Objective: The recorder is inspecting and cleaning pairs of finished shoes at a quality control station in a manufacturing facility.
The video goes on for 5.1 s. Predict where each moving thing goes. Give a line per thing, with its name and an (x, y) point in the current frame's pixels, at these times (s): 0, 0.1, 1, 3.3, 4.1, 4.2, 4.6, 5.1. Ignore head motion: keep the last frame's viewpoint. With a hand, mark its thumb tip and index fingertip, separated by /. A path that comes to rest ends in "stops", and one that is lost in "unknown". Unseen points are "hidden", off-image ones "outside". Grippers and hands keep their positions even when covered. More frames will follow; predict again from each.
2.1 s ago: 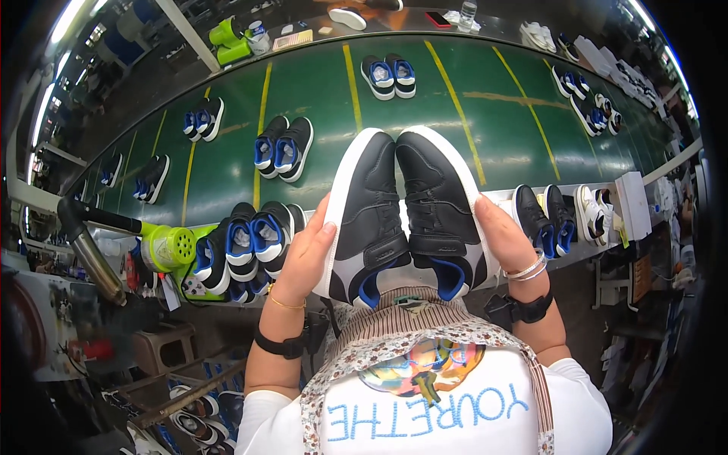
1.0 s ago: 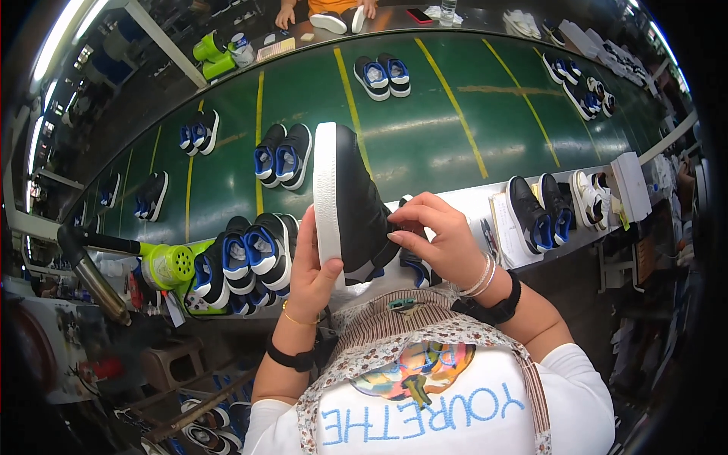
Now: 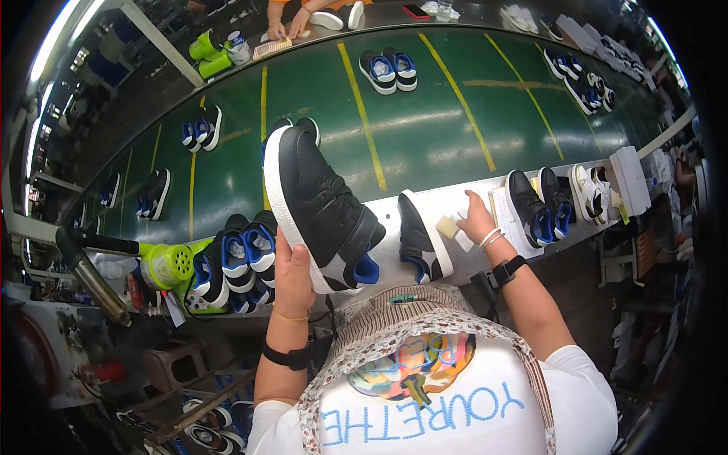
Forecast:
black sneaker with blue lining: (322, 213) (314, 216) (349, 217) (301, 196) stops
black sneaker with blue lining: (422, 237) (422, 237) (402, 209) (446, 174) (447, 171) stops
left hand: (299, 244)/(295, 210) (290, 242)/(294, 210) (329, 219)/(352, 206) (299, 221)/(305, 213) stops
right hand: (451, 209)/(461, 196) (439, 227)/(448, 211) (426, 192)/(392, 197) (466, 182)/(452, 176) stops

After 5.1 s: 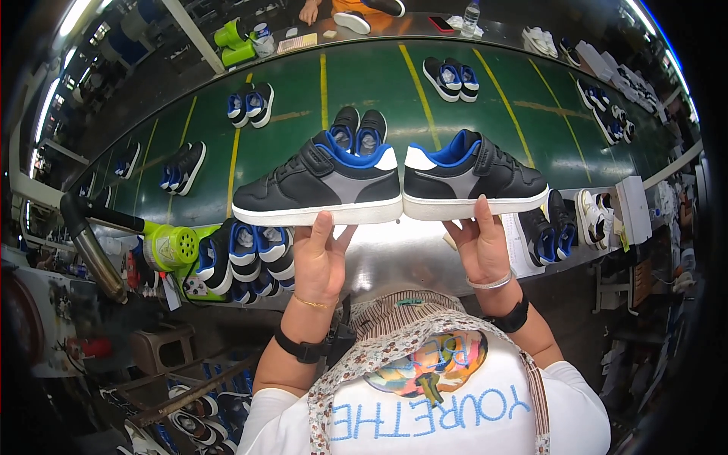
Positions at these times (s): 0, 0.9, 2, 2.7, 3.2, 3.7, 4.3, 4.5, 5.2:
black sneaker with blue lining: (322, 187) (320, 186) (369, 201) (367, 207) (366, 206) (366, 207) (358, 209) (363, 216) (366, 229)
black sneaker with blue lining: (472, 181) (473, 183) (439, 197) (432, 203) (430, 203) (431, 204) (422, 205) (424, 211) (399, 224)
left hand: (320, 213)/(323, 204) (323, 212)/(323, 202) (321, 209)/(360, 192) (331, 215)/(368, 199) (348, 214)/(369, 199) (346, 214)/(367, 199) (339, 216)/(363, 200) (333, 219)/(365, 206) (366, 275)/(367, 265)
right hand: (481, 199)/(473, 189) (480, 201)/(472, 190) (477, 194)/(437, 183) (463, 200)/(418, 191) (462, 198)/(418, 189) (465, 198)/(416, 191) (455, 197)/(408, 191) (452, 204)/(409, 200) (414, 264)/(412, 252)

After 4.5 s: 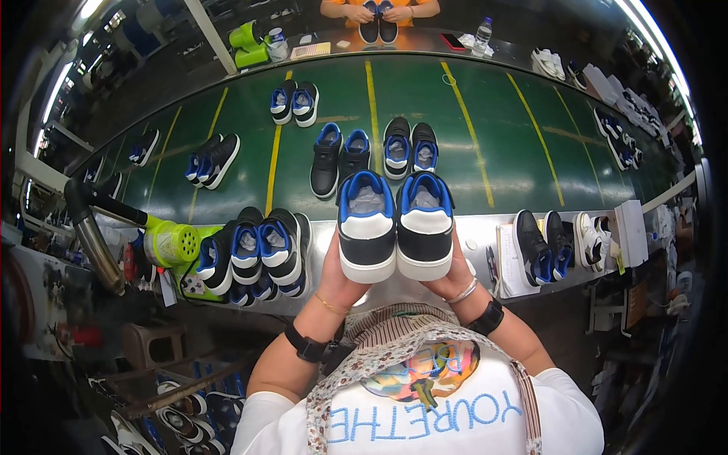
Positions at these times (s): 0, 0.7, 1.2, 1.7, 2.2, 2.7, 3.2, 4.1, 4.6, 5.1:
black sneaker with blue lining: (366, 225) (370, 240) (381, 297) (385, 322) (385, 317) (355, 230) (339, 218) (343, 232) (347, 245) (411, 196)
black sneaker with blue lining: (424, 224) (398, 236) (388, 237) (388, 237) (388, 237) (388, 237) (404, 243) (394, 240) (384, 230) (443, 194)
left hand: (338, 227)/(369, 216) (364, 283)/(365, 274) (359, 293)/(363, 286) (368, 308)/(367, 315) (362, 291)/(373, 290) (315, 235)/(360, 227) (303, 226)/(345, 217) (319, 238)/(355, 234) (349, 282)/(351, 275) (340, 268)/(343, 268)
right hand: (451, 219)/(411, 213) (411, 275)/(410, 263) (377, 275)/(370, 271) (387, 322)/(393, 311) (401, 310)/(391, 297) (392, 223)/(379, 209) (408, 291)/(402, 275) (402, 208)/(396, 230) (386, 290)/(373, 262) (441, 226)/(450, 210)

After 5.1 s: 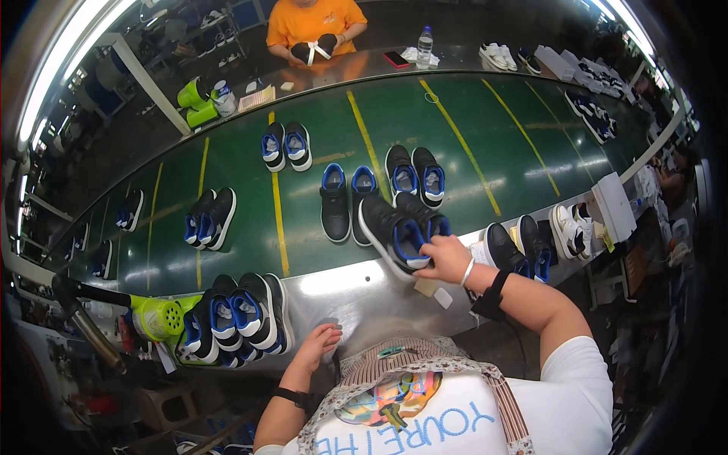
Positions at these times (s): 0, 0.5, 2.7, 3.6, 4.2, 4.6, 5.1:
black sneaker with blue lining: (390, 235) (490, 136) stops
black sneaker with blue lining: (423, 222) (513, 138) stops
pair of black sneakers: (348, 202) (351, 186) (281, 390) outside outside outside outside
black sneaker with blue lining: (402, 173) (402, 173) (384, 283) (386, 283) (371, 312) (356, 339) (356, 339)
black sneaker with blue lining: (429, 176) (429, 176) (409, 261) (405, 261) (392, 292) (379, 321) (379, 321)
left hand: (331, 328)/(335, 325) (356, 203)/(342, 184) outside/(273, 423) outside outside outside outside
right hand: (421, 273)/(427, 254) (454, 186)/(455, 161) (423, 331)/(417, 318) (414, 350)/(406, 335) unknown

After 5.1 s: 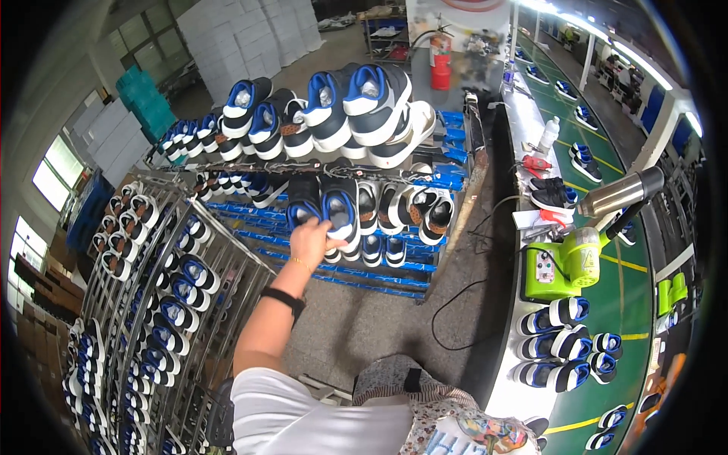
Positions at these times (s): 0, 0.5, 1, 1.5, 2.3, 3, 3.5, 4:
pair of black sneakers: (323, 213) (352, 190) hidden hidden hidden hidden hidden hidden
black sneaker with blue lining: (532, 425) (532, 425) (529, 413) (541, 414) (539, 423) (536, 421) (551, 420) (588, 428)
black sneaker with blue lining: (537, 446) (537, 446) (532, 430) (527, 433) (524, 440) (524, 436) (529, 445) outside
left hand: (346, 243)/(328, 229) (358, 202)/(354, 182) (480, 349)/(485, 342) (521, 414)/(543, 403) (546, 417)/(538, 413) (519, 424)/(538, 405) (543, 414)/(547, 410) (583, 426)/(579, 430)

